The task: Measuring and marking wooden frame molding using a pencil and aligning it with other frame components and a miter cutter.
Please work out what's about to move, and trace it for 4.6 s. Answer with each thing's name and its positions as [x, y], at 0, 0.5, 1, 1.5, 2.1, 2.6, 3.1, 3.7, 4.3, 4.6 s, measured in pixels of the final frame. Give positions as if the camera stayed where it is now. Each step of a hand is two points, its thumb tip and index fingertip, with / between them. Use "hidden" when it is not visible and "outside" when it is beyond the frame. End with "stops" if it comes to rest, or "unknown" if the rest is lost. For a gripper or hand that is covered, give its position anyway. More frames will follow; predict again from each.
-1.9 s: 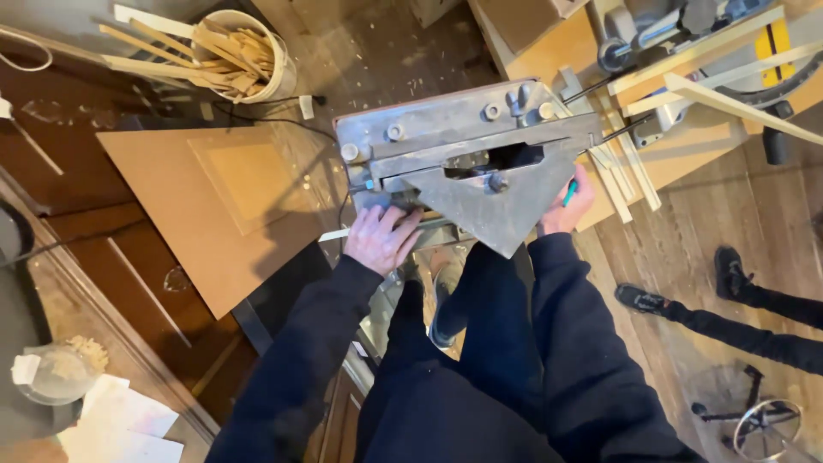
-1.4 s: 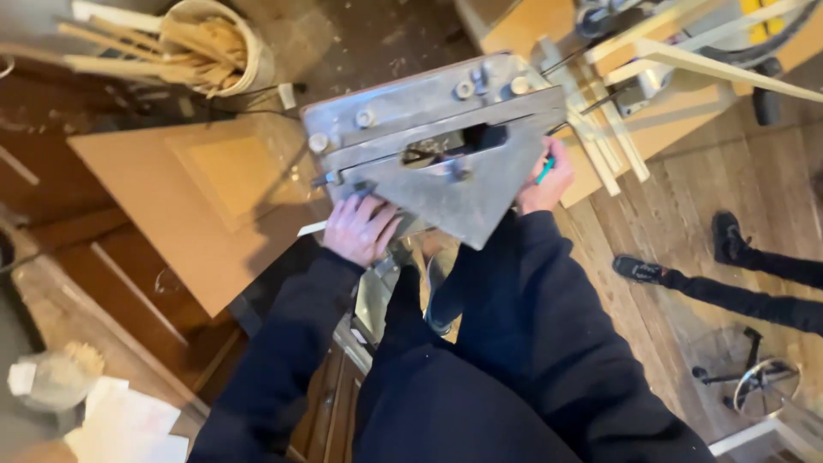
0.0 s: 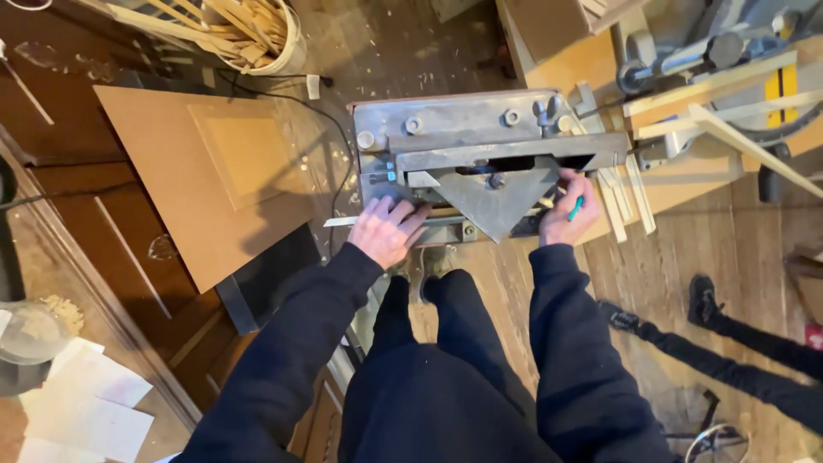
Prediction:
right hand: [579, 178]/[562, 174] [567, 181]/[559, 181] [559, 184]/[559, 180] [585, 182]/[569, 176] [564, 187]/[563, 186] [565, 181]/[563, 182] [560, 184]/[564, 180] [562, 184]/[560, 184] [581, 183]/[569, 179] [570, 189]/[565, 185]

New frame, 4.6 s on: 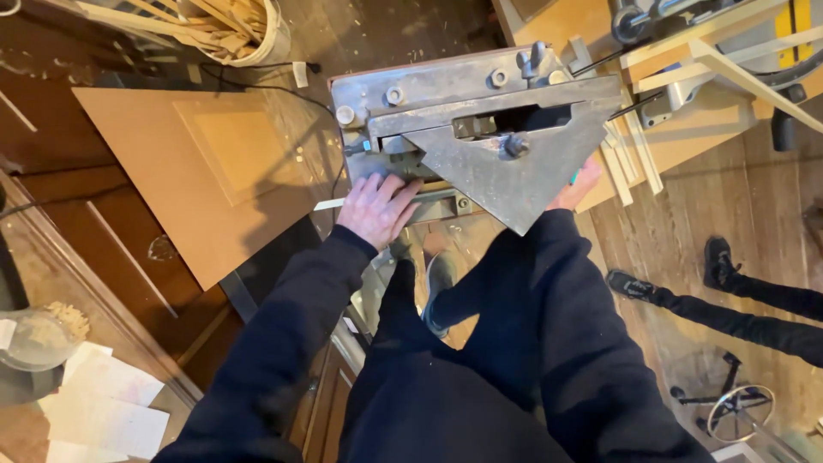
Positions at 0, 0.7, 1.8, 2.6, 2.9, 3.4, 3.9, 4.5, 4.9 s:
teal pencil: [575, 176] [585, 167] [670, 253] outside [769, 433] [745, 295] [735, 289] [744, 311] outside
short wooden molding piece: [392, 194] [388, 180] [416, 241] [539, 190] [559, 152] [562, 112] [540, 104] [476, 85] [554, 28]
short wooden molding piece: [612, 139] [612, 139] [610, 169] [540, 271] [586, 169] [587, 123] [565, 110] [512, 113] [589, 53]
left hand: [412, 204]/[416, 181] [406, 202]/[407, 186] [464, 360]/[456, 311] [680, 412]/[708, 353] [739, 323]/[744, 207] [697, 262]/[721, 157] [680, 320]/[730, 258] [769, 393]/outside unknown
right hand: [563, 149]/[558, 145] [584, 136]/[576, 135] [639, 236]/[655, 217] outside [666, 366]/[749, 371] [650, 259]/[698, 218] [631, 298]/[680, 232] [623, 316]/[686, 263] [768, 302]/outside

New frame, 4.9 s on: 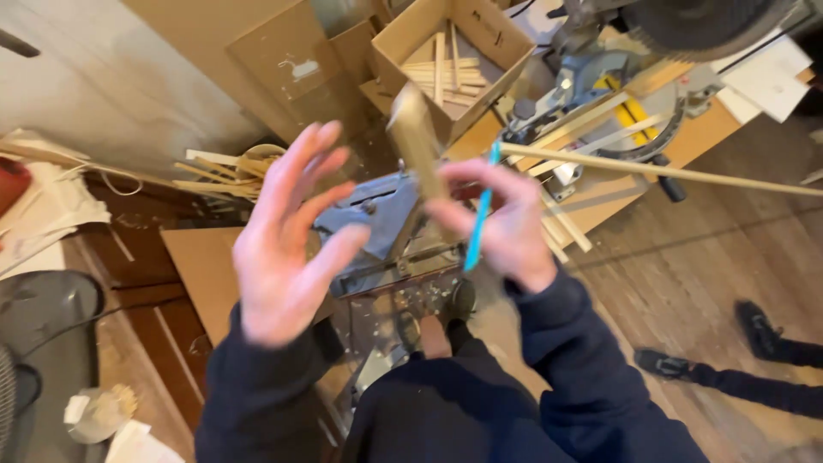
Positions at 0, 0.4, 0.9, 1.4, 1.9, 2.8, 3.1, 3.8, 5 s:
teal pencil: [484, 206] [499, 61] [680, 172] [685, 188] [693, 290] [479, 436] [508, 449] [509, 412] [520, 435]
short wooden molding piece: [411, 148] [466, 75] [451, 67] stops
short wooden molding piece: [424, 154] [481, 58] [642, 151] [642, 166] [621, 248] [405, 411] [400, 408] [387, 405] [394, 444]
long wooden molding strip: [662, 170] [662, 170] [662, 170] [726, 158] [614, 296] outside outside outside outside
left hand: [361, 229]/[313, 133] [432, 354]/[433, 319] [535, 245]/[516, 211] [573, 174]/[571, 160] [475, 290]/[482, 271] [355, 400]/[368, 333] [369, 381]/[375, 345] [319, 428]/[355, 398] outside
right hand: [429, 215]/[434, 182] [477, 62]/[481, 63] [655, 168]/[662, 153] [651, 187]/[655, 170] [634, 285]/[646, 248] [458, 441]/[416, 450] [457, 430]/[433, 444] [452, 389]/[447, 390] [470, 401]/[458, 416]

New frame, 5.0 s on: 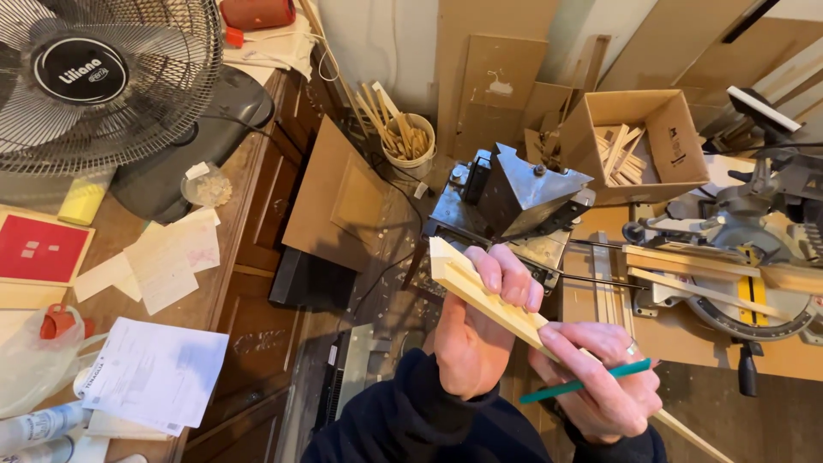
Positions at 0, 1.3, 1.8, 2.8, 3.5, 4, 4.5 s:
teal pencil: [588, 381] [582, 394] [582, 397] [577, 393] [635, 361] [518, 343] [599, 336]
short wooden molding piece: [495, 305] [490, 324] [490, 327] [485, 326] [491, 315] [482, 307] [467, 282]
long wooden molding strip: [592, 367] [568, 343] [573, 348] [574, 348] [531, 346] [522, 314] [549, 325]
left hand: [457, 278]/[489, 292] [441, 303]/[490, 314] [444, 307]/[488, 316] [437, 307]/[485, 315] [459, 307]/[479, 294] [505, 316]/[534, 282] [454, 276]/[473, 273]
right hand: [548, 338]/[552, 327] [529, 364]/[544, 345] [529, 362]/[545, 348] [518, 362]/[541, 343] [526, 374]/[557, 345] [447, 344]/[457, 305] [537, 354]/[553, 299]

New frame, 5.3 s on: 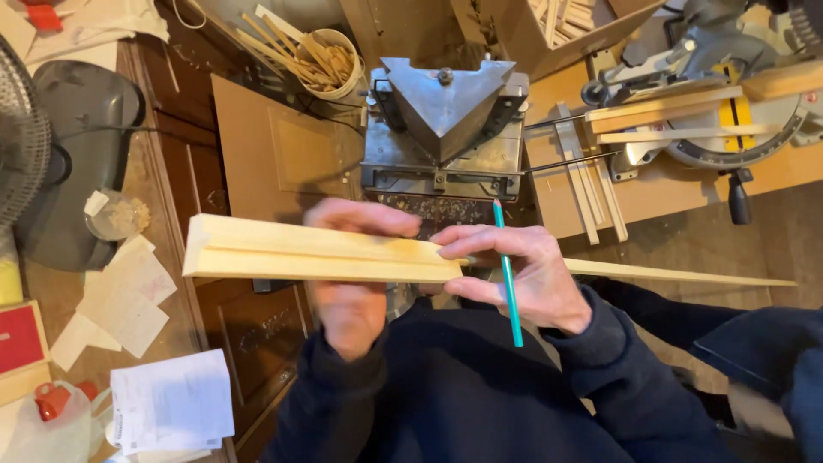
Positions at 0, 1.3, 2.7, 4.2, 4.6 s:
teal pencil: [507, 273] [530, 292] [532, 297] [518, 297] [709, 242]
short wooden molding piece: [324, 261] [306, 262] [276, 264] [291, 239] [594, 163]
long wooden molding strip: [514, 264] [518, 252] [527, 260] [585, 262] [560, 251]
left hand: [321, 293]/[336, 229] [434, 265]/[421, 224] [430, 273]/[415, 230] [421, 270]/[410, 215] [427, 246]/[429, 224]
right hand: [453, 290]/[448, 253] [494, 279]/[497, 265] [494, 292]/[495, 276] [483, 292]/[495, 269] [666, 227]/[676, 218]

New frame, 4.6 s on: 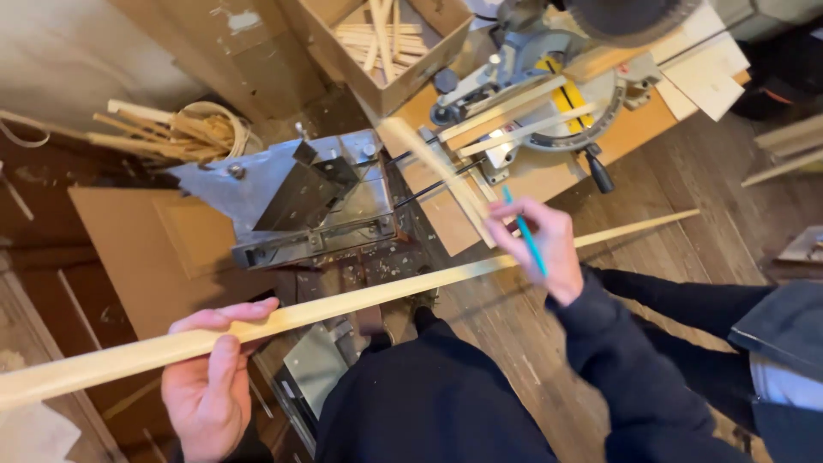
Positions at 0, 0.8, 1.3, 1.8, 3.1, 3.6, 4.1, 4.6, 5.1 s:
teal pencil: [525, 231] [494, 185] [461, 231] [448, 202] [477, 183] [474, 180] [485, 168] [479, 170] hidden
short wooden molding piece: [440, 174] [414, 150] stops
long wooden molding strip: [379, 291] [332, 265] [352, 249] [343, 217] [341, 217] [349, 204] [363, 197] [371, 197] [364, 190]
left hand: [229, 338]/[224, 315] [181, 297]/[181, 288] [150, 276]/[158, 273] [135, 261]/[124, 270] [202, 258]/[202, 242] [209, 248]/[208, 233] [228, 244]/[224, 233] [237, 248]/[234, 234] [237, 246]/[232, 234]
right hand: [487, 228]/[493, 217] [468, 168]/[471, 174] [445, 244]/[438, 229] [434, 208]/[429, 199] [463, 195]/[455, 183] [460, 188]/[453, 179] [467, 179]/[470, 170] [457, 183]/[469, 174] [374, 204]/[380, 193]

